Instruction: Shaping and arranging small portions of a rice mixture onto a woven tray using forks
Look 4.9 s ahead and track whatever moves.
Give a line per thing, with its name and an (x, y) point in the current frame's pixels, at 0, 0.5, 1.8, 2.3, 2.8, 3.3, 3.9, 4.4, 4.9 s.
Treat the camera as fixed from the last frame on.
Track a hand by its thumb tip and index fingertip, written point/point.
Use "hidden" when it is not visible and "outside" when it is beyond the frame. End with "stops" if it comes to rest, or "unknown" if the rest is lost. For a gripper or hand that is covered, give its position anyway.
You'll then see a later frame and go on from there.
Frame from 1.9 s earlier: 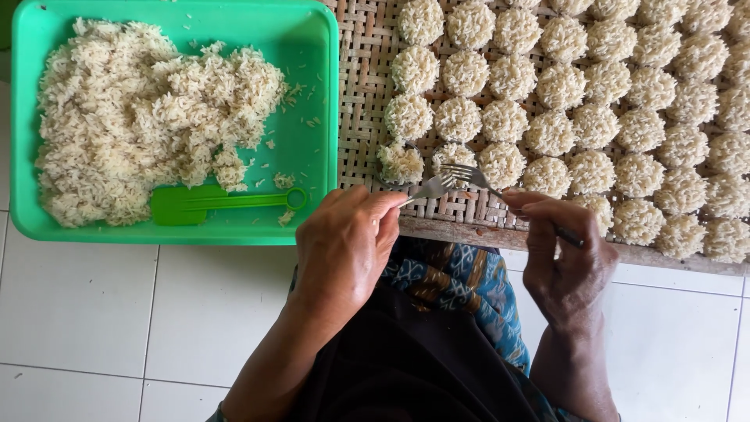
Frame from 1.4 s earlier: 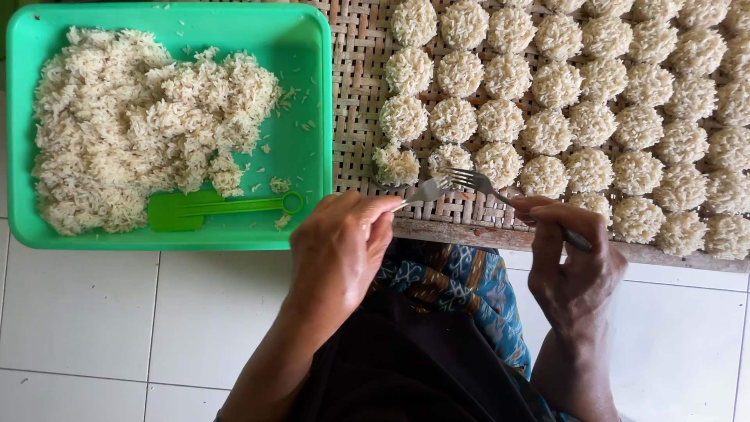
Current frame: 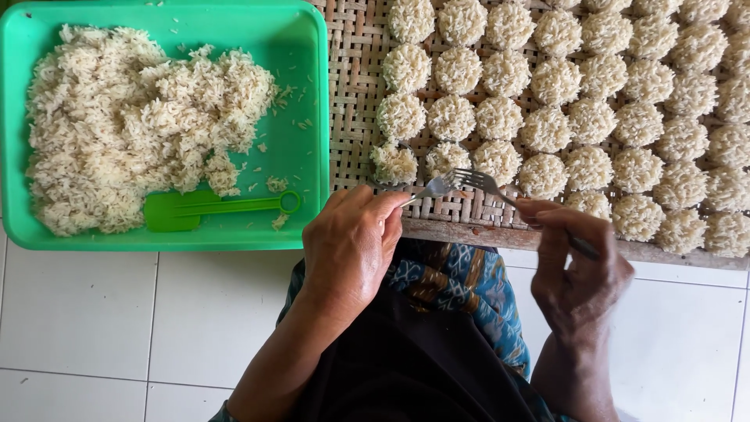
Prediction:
silver metal fork: (422, 193) (417, 180) (386, 183) (393, 187) (412, 181) (417, 181) (419, 199) (414, 197) (399, 195)
metal fork with darker handle: (507, 199) (500, 186) (492, 186) (495, 176) (503, 188) (522, 192) (524, 197) (524, 198) (498, 200)
left hand: (391, 212)/(398, 198) (386, 202)/(393, 188) (357, 207)/(362, 190) (367, 206)/(372, 193) (384, 200)/(389, 187) (388, 201)/(394, 186) (387, 220)/(395, 205) (386, 214)/(394, 200) (372, 214)/(378, 200)
right hand: (549, 216)/(554, 216) (539, 201)/(542, 204) (528, 200)/(531, 205) (535, 185)/(535, 188) (545, 199)/(550, 201) (558, 202)/(562, 203) (564, 214)/(569, 214) (567, 221)/(579, 224) (537, 211)/(537, 214)

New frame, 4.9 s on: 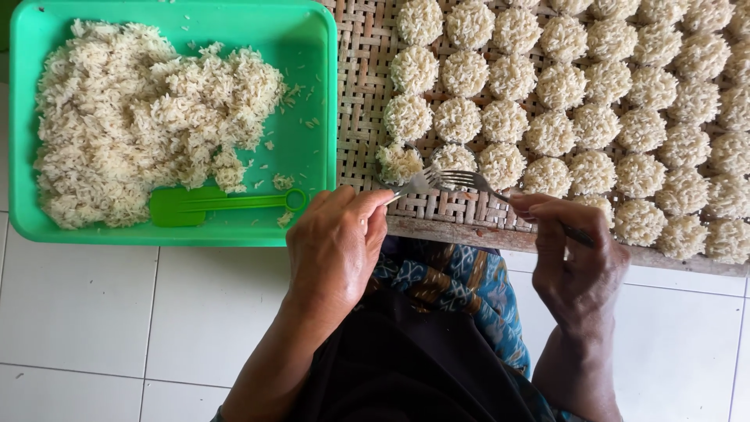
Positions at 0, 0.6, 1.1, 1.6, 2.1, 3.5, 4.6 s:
silver metal fork: (404, 191) (408, 193) (397, 186) (393, 190) (353, 189) (357, 192) (366, 155)
metal fork with darker handle: (503, 198) (529, 182) (506, 200) (513, 188) (464, 180) (436, 156) (445, 151)
left hand: (377, 210)/(384, 195) (383, 212)/(389, 200) (368, 207)/(375, 191) (364, 209)/(370, 196) (325, 216)/(330, 200) (329, 216)/(339, 202) (340, 179)/(346, 165)
right hand: (541, 209)/(542, 211) (570, 199)/(578, 198) (549, 211)/(552, 211) (554, 206)/(564, 202) (507, 194)/(515, 192) (477, 173)/(461, 178) (481, 163)/(470, 172)

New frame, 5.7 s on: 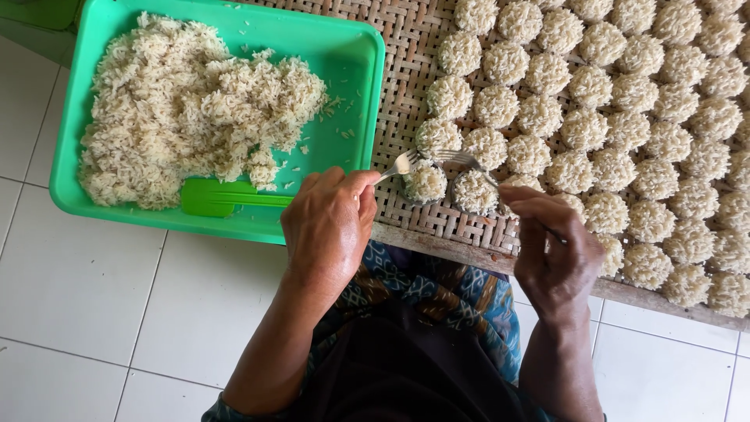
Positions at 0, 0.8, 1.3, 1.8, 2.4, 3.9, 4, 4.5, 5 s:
silver metal fork: (391, 171) (398, 167) (390, 182) (392, 186) (403, 168) (409, 166) (410, 167) (411, 166) (393, 165)
metal fork with darker handle: (489, 178) (488, 177) (474, 185) (474, 173) (497, 168) (499, 165) (492, 171) (493, 172) (496, 164)
left hand: (365, 193)/(371, 180) (373, 188)/(380, 175) (363, 202)/(369, 190) (367, 205)/(374, 193) (378, 187)/(385, 175) (384, 187)/(392, 173) (384, 187)/(392, 173) (387, 187)/(394, 172) (364, 188)/(370, 173)
right hand: (525, 202)/(512, 205) (522, 194)/(512, 197) (508, 202)/(498, 209) (506, 191)/(495, 193) (530, 184)/(520, 188) (530, 182)/(518, 184) (526, 185)/(514, 187) (528, 186)/(517, 190) (533, 179)/(524, 177)

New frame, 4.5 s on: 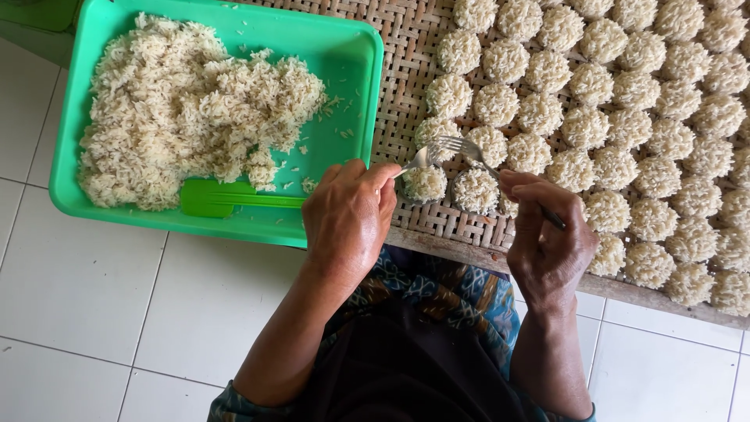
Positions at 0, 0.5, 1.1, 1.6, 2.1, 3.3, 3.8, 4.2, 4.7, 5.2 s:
silver metal fork: (410, 165) (392, 165) (386, 163) (390, 165) (387, 197) (397, 192) (366, 188) (385, 186) stops
metal fork with darker handle: (492, 171) (495, 164) (506, 160) (493, 173) (477, 185) (481, 188) (474, 181) (473, 189) (466, 188) (475, 188)
left hand: (386, 187)/(394, 172) (363, 188)/(369, 173) (359, 187)/(364, 169) (361, 189)/(367, 174) (362, 217)/(370, 205) (372, 211)/(380, 199) (339, 210)/(348, 197) (358, 210)/(366, 198) (366, 210)/(374, 197) (363, 206)/(371, 194)
right hand: (527, 186)/(516, 190) (533, 178)/(523, 177) (532, 172)/(530, 171) (524, 192)/(523, 189) (513, 196)/(505, 200) (517, 205)/(506, 207) (508, 195)/(495, 197) (511, 205)/(499, 211) (503, 200)/(494, 205) (506, 201)/(497, 208)

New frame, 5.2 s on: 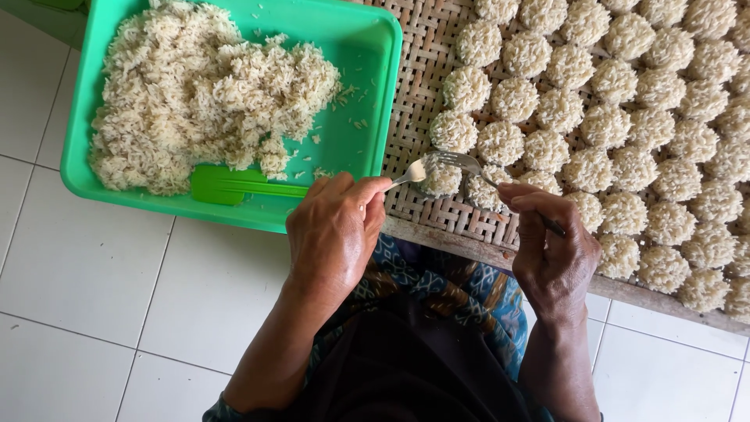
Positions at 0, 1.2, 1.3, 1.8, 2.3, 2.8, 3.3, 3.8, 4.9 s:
silver metal fork: (404, 178) (393, 180) (390, 182) (391, 192) (395, 190) (409, 201) (415, 206) (397, 203) (388, 202)
metal fork with darker handle: (492, 183) (473, 187) (475, 187) (498, 191) (495, 189) (513, 201) (503, 214) (507, 207) (489, 194)
left hand: (375, 198)/(385, 185) (364, 200)/(373, 190) (362, 202)/(371, 191) (362, 210)/(367, 197) (364, 211)/(372, 194) (379, 216)/(388, 202) (384, 223)/(394, 208) (364, 221)/(372, 208) (360, 222)/(368, 205)
right hand: (525, 198)/(515, 204) (513, 202)/(501, 207) (509, 197)/(499, 203) (539, 200)/(544, 196) (536, 200)/(541, 197) (546, 224)/(553, 221) (541, 231)/(545, 230) (540, 229)/(547, 228) (518, 219)/(523, 218)

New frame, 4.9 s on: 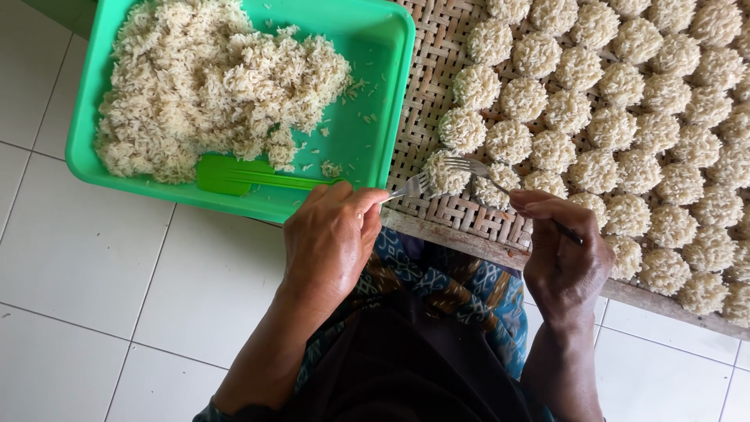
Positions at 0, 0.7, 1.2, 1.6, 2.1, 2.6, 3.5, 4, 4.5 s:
silver metal fork: (400, 193) (400, 190) (402, 185) (412, 182) (387, 189) (408, 201) (415, 187) (386, 182) (403, 195)
metal fork with darker handle: (502, 189) (483, 182) (479, 175) (509, 187) (487, 209) (519, 211) (508, 199) (487, 197) (520, 197)
left hand: (371, 212)/(380, 196) (372, 209)/(380, 193) (373, 206)/(382, 189) (382, 198)/(390, 186) (355, 209)/(361, 198) (378, 216)/(386, 204) (383, 208)/(392, 193) (353, 206)/(360, 193) (375, 213)/(383, 200)
right hand: (529, 215)/(537, 213) (516, 214)/(516, 204) (512, 195)/(511, 189) (543, 199)/(547, 198) (524, 228)/(525, 227) (557, 237)/(566, 235) (545, 214)/(548, 213) (521, 215)/(523, 210) (557, 214)/(564, 214)

